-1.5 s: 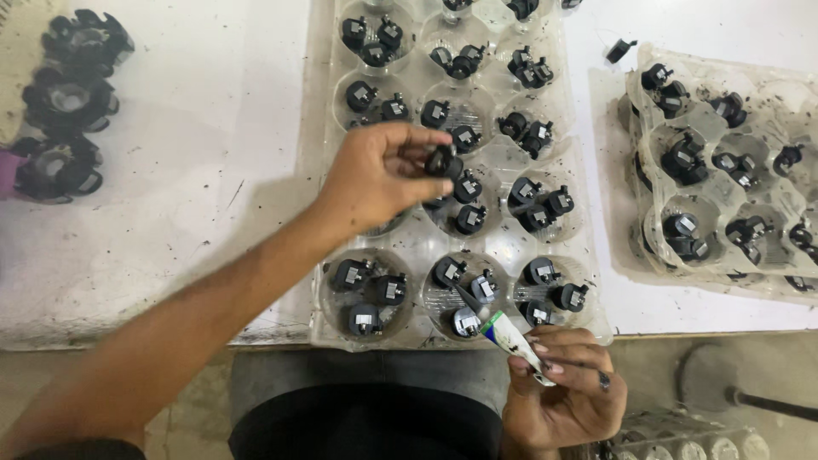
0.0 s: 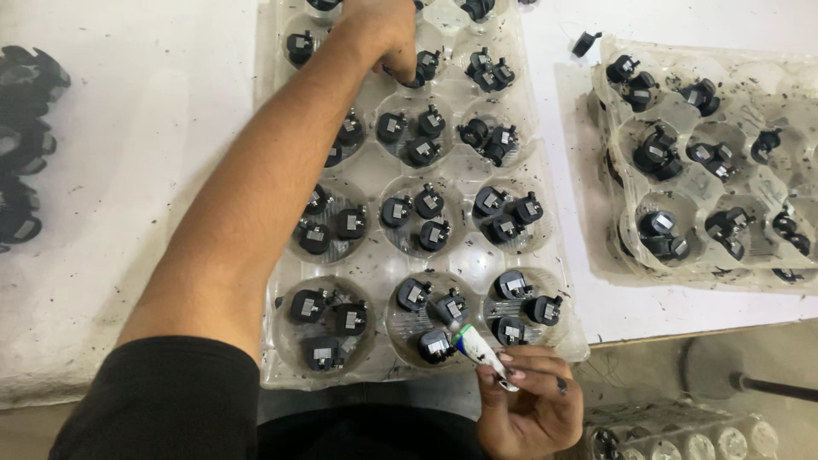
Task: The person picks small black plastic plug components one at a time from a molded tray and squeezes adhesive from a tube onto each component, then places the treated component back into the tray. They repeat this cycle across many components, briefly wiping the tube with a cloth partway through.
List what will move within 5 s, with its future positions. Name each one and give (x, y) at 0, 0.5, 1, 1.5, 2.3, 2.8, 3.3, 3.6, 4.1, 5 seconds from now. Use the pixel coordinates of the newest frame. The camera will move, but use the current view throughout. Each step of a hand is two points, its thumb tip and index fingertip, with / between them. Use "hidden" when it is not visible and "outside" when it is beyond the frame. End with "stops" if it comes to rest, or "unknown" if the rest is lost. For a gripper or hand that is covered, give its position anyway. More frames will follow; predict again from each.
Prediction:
white adhesive tube: (478, 349) (470, 352) (502, 336) (449, 368) (442, 373) (445, 373) (437, 368) (472, 367) (460, 346) (438, 362)
small black plug component: hidden hidden (387, 155) (354, 314) (352, 322) (351, 320) (348, 308) (360, 320) (355, 329) (359, 334)
left hand: (400, 80)/(390, 62) (400, 73)/(397, 44) (376, 177)/(366, 146) (353, 331)/(359, 287) (360, 346)/(361, 292) (363, 346)/(363, 289) (366, 337)/(360, 278) (372, 345)/(374, 290) (337, 339)/(375, 303) (343, 341)/(385, 314)
right hand: (484, 363)/(516, 374) (488, 364)/(518, 369) (507, 356)/(542, 380) (460, 393)/(504, 424) (457, 389)/(497, 422) (458, 395)/(496, 422) (451, 390)/(482, 410) (492, 389)/(538, 393) (479, 361)/(510, 363) (458, 367)/(485, 393)

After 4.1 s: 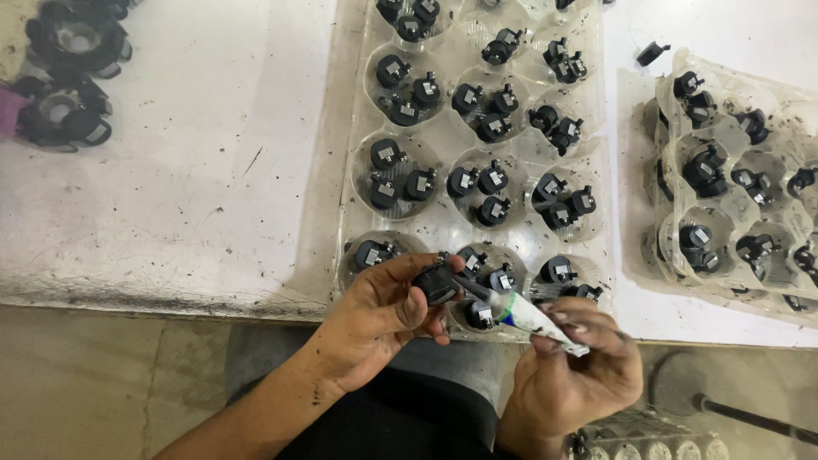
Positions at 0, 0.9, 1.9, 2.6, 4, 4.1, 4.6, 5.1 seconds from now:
white adhesive tube: (525, 316) (505, 326) (567, 333) (577, 332) (495, 336) stops
small black plug component: (436, 284) (437, 289) hidden hidden (477, 17) stops
small black plug component: (495, 52) (495, 52) (495, 52) (492, 59) (417, 259) stops
right hand: (544, 330)/(572, 337) (521, 334)/(553, 358) (583, 347)/(608, 366) (594, 352)/(613, 368) (502, 344)/(542, 369) (496, 345)/(539, 366) (494, 350)/(538, 362) (495, 352)/(540, 363)

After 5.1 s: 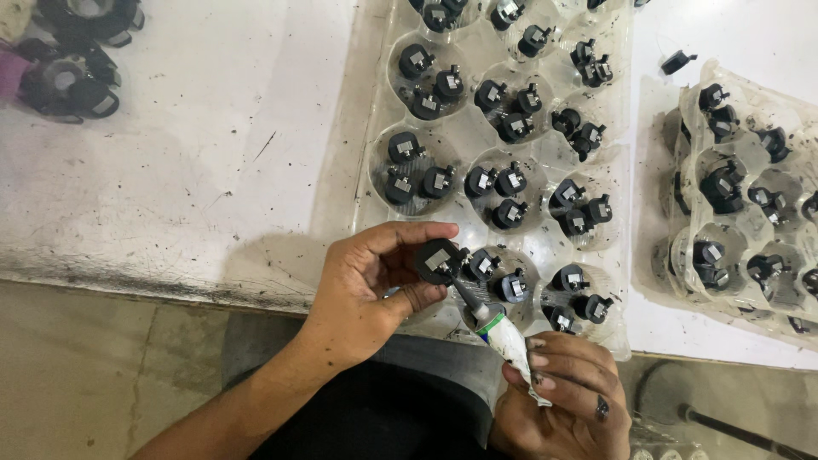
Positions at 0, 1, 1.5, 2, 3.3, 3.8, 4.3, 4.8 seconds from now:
white adhesive tube: (505, 339) (521, 338) (581, 349) (553, 349) (579, 329) (566, 331) (551, 337) (543, 334)
small black plug component: (438, 261) (457, 293) (496, 164) hidden hidden (509, 43) stops
small black plug component: (533, 40) (533, 40) (533, 40) (533, 40) hidden (490, 228) (493, 255) (485, 266)
left hand: (445, 295)/(452, 236) (443, 301)/(465, 272) (486, 195)/(493, 151) (521, 51)/(508, 12) unknown
right hand: (505, 360)/(554, 376) (535, 343)/(572, 376) (604, 365)/(635, 393) (555, 362)/(591, 384) (582, 346)/(605, 359) (570, 341)/(600, 364) (558, 346)/(591, 376) (557, 347)/(589, 368)

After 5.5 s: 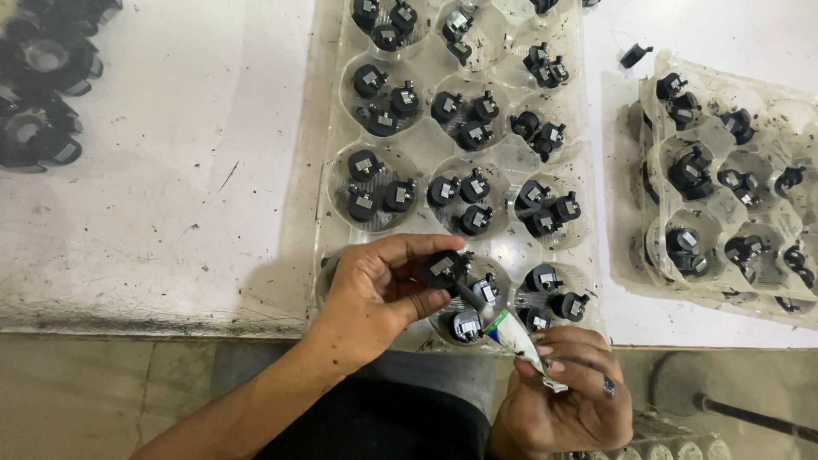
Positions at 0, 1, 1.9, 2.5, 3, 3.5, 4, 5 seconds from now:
white adhesive tube: (513, 333) (510, 332) (543, 326) (539, 337) (583, 354) (589, 352) (548, 329) (479, 343)
small black plug component: (444, 270) (447, 291) (497, 36) (491, 44) (486, 50) stops
small black plug component: (550, 135) (550, 135) (550, 135) (550, 135) (529, 157) (503, 186) (467, 224) (412, 281)
left hand: (448, 303)/(460, 247) (436, 297)/(462, 279) (481, 52)/(493, 23) (488, 51)/(497, 35) (566, 159)/(556, 126) (552, 148)/(561, 122) (479, 259)/(504, 214) (420, 313)/(428, 254)
right hand: (532, 344)/(561, 364) (529, 344)/(557, 365) (547, 341)/(571, 365) (525, 356)/(565, 369) (590, 374)/(609, 392) (605, 374)/(624, 383) (548, 351)/(585, 385) (483, 354)/(528, 391)

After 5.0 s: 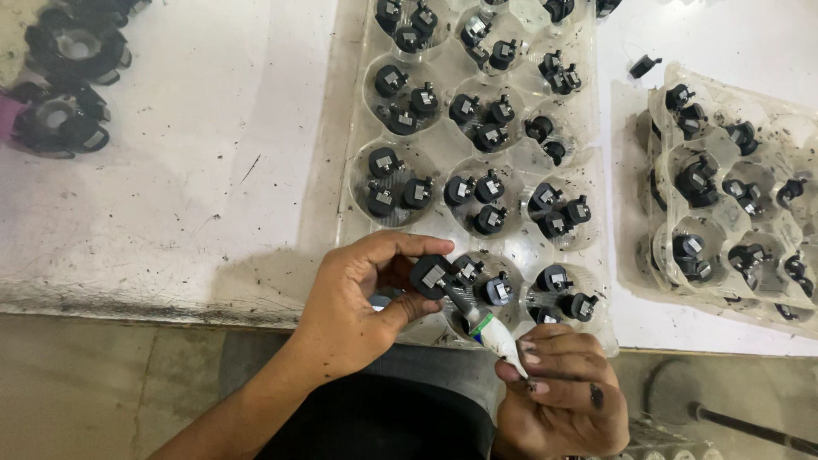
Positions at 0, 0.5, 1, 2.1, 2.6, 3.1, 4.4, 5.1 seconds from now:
white adhesive tube: (496, 337) (497, 340) (519, 335) (511, 333) (579, 368) (584, 380) (596, 362) (505, 365)
small black plug component: (432, 276) (432, 274) (441, 287) (447, 293) (548, 168) (569, 145) (576, 142) (576, 142)
small black plug component: (538, 128) (538, 128) (538, 128) (538, 128) (538, 128) hidden (492, 217) (439, 281)
left hand: (440, 307)/(450, 250) (438, 308)/(447, 251) (446, 310)/(454, 260) (446, 303)/(463, 274) (551, 194)/(561, 154) (561, 149)/(561, 130) (513, 245)/(498, 201) (429, 306)/(449, 258)
right hand: (499, 349)/(543, 384) (501, 351)/(546, 387) (533, 343)/(580, 378) (531, 343)/(564, 380) (594, 387)/(622, 420) (594, 396)/(618, 428) (596, 372)/(622, 389) (509, 369)/(543, 399)

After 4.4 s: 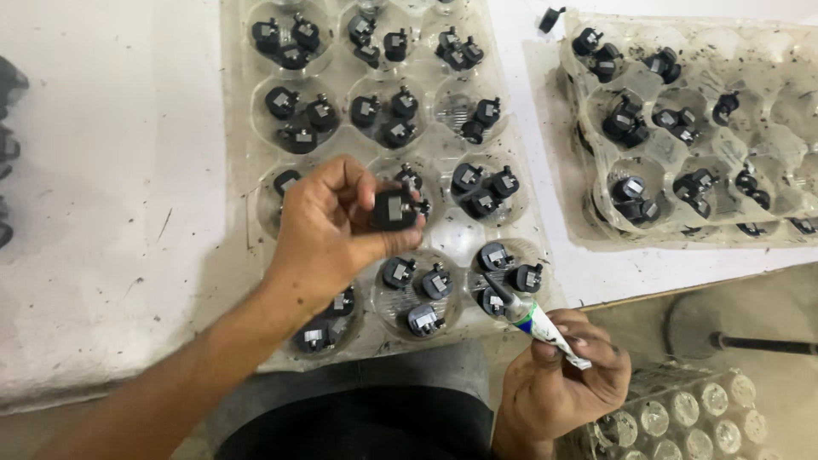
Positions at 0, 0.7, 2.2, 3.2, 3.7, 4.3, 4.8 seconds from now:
white adhesive tube: (541, 327) (442, 354) (436, 346) (454, 334) (518, 329) (529, 325) (559, 321)
small black plug component: (394, 210) (348, 291) (360, 311) (365, 303) (450, 118) hidden hidden
left hand: (418, 233)/(388, 194) (352, 314)/(353, 263) (365, 330)/(373, 285) (370, 315)/(382, 277) (451, 135)/(454, 103) (465, 118)/(460, 98) (481, 117)/(477, 112)
right hand: (542, 337)/(570, 349) (450, 357)/(479, 380) (446, 345)/(476, 370) (466, 342)/(497, 357) (532, 340)/(552, 353) (542, 342)/(560, 353) (577, 339)/(591, 332)

